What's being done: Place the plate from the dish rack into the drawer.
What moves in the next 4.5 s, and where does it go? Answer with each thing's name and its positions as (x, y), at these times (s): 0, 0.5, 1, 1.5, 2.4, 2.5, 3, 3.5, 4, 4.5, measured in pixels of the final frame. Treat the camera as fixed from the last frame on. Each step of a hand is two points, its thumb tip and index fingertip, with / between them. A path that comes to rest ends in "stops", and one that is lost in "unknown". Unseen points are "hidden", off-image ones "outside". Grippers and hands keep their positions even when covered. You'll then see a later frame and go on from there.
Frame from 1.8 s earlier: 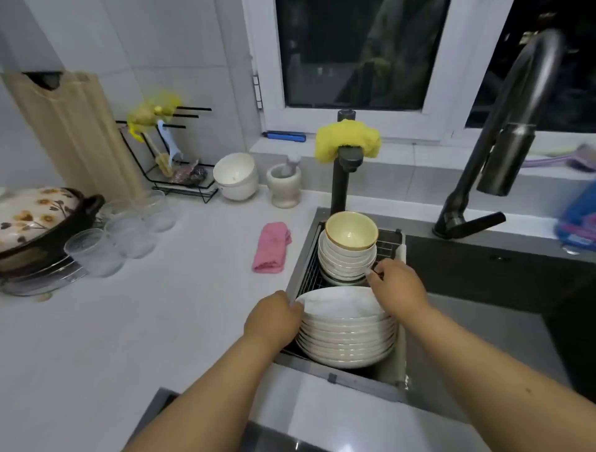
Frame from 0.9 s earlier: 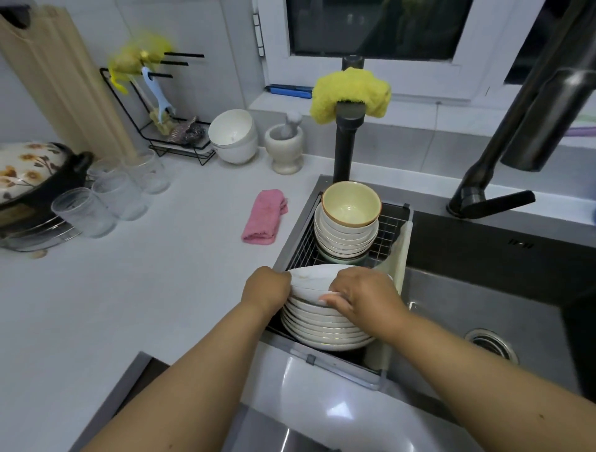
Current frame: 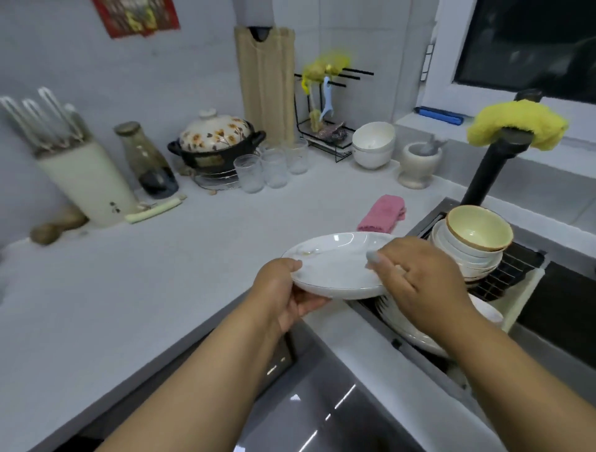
white plate: (339, 265) (51, 437) outside outside outside outside outside outside outside outside
left hand: (300, 268)/(314, 261) outside unknown
right hand: (372, 248)/(375, 271) (97, 406)/(77, 419) outside outside outside outside outside outside outside outside

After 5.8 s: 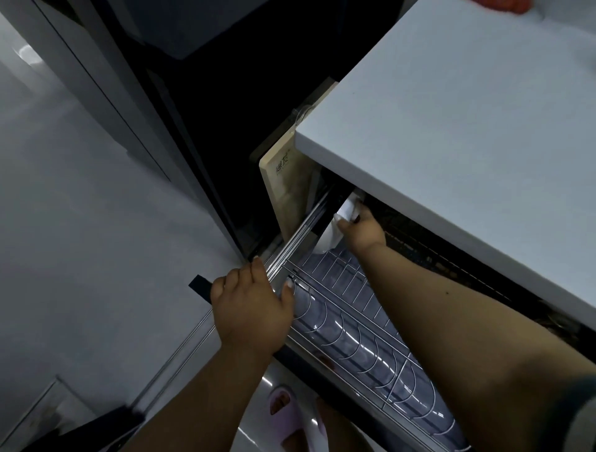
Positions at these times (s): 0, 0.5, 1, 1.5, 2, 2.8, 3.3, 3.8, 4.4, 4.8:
left hand: (283, 285)/(254, 273) (272, 290)/(256, 279) (455, 357)/(426, 322) outside unknown
right hand: (335, 215)/(356, 205) (375, 288)/(386, 302) (581, 366)/(580, 396) unknown

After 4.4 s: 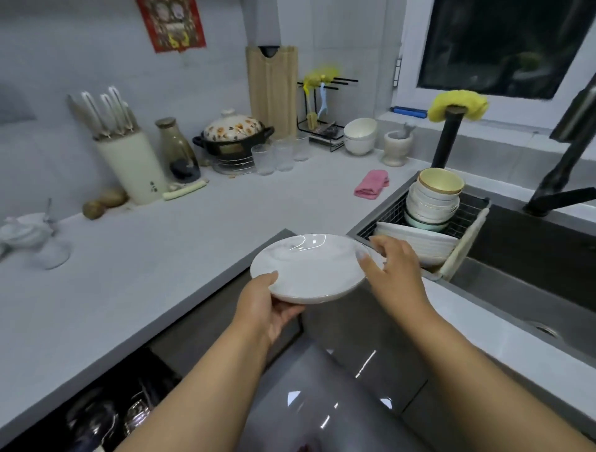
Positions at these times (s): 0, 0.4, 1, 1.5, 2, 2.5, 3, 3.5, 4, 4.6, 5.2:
white plate: (315, 267) (194, 335) outside outside outside outside outside outside outside stops
left hand: (281, 277)/(285, 273) (132, 357)/(157, 349) outside outside outside outside outside outside outside outside outside
right hand: (359, 251)/(368, 240) (242, 307)/(233, 308) outside outside outside outside outside outside outside outside (135, 385)/(151, 387)

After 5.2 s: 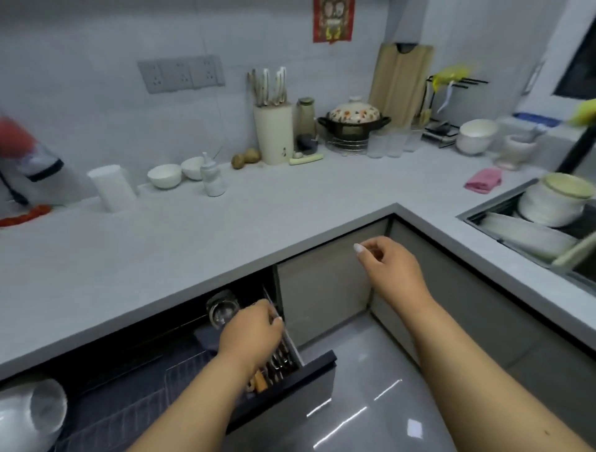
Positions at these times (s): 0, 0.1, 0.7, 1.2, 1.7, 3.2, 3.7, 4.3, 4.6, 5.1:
white plate: (529, 226) (529, 226) (529, 226) (527, 218) (523, 223) (438, 243) (295, 269) (75, 387) (43, 434) (41, 429)
left hand: (278, 312)/(275, 314) (319, 296)/(313, 297) (475, 261)/(459, 249) (491, 243)/(471, 223) (490, 246)/(474, 222) (409, 239)/(413, 239) (255, 284)/(267, 277) outside/(4, 450) outside outside
right hand: (358, 243)/(359, 251) (399, 234)/(399, 244) (571, 234)/(568, 247) (541, 217)/(549, 218) (531, 219)/(530, 226) (502, 217)/(495, 221) (334, 240)/(322, 251) (95, 350)/(91, 355) (48, 402)/(51, 399) (28, 406)/(44, 388)

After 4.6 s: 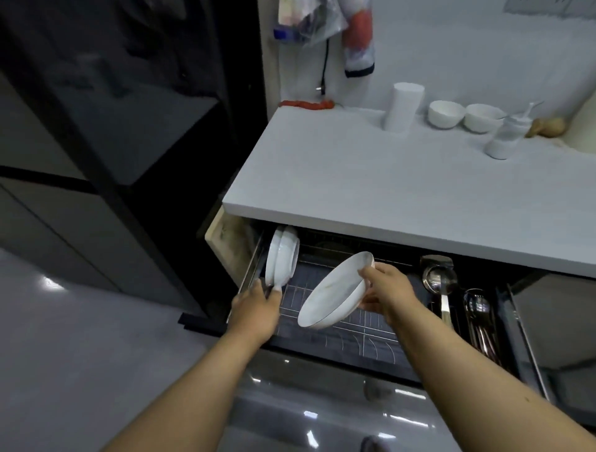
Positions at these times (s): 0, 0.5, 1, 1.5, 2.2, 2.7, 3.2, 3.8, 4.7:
white plate: (335, 290) (305, 277) (297, 267) (294, 263) stops
left hand: (275, 284)/(261, 283) (268, 292)/(245, 269) (272, 294)/(251, 270) (269, 292)/(251, 272) (268, 293)/(251, 274) (268, 297)/(254, 280) (323, 306)/(314, 300) (532, 330)/(514, 322) outside
right hand: (361, 273)/(356, 271) (316, 260)/(320, 252) (298, 252)/(316, 247) (288, 247)/(310, 246) (284, 248)/(303, 249) (296, 262)/(307, 258) (380, 273)/(386, 272) outside outside

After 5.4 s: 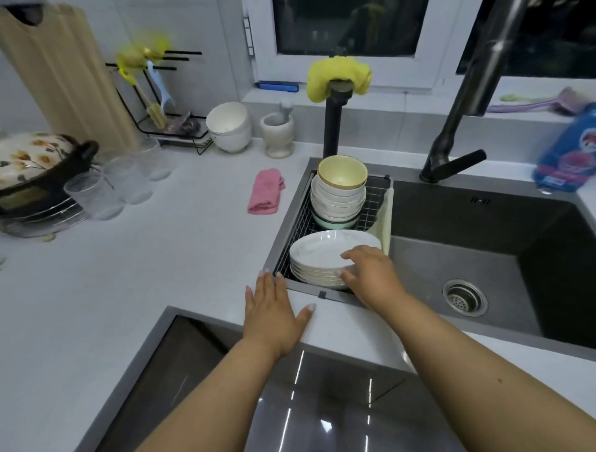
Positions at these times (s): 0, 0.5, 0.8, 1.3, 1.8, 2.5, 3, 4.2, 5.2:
white plate: (332, 250) (331, 250) (322, 249) (318, 242) (324, 293) outside hidden hidden hidden
left hand: (309, 300)/(277, 268) (312, 295)/(281, 264) (313, 296)/(282, 265) (279, 243)/(294, 257) (294, 320)/(307, 308) outside unknown
right hand: (338, 268)/(342, 253) (329, 268)/(339, 273) (329, 249)/(346, 258) (337, 246)/(349, 251) (377, 323)/(373, 320) outside unknown

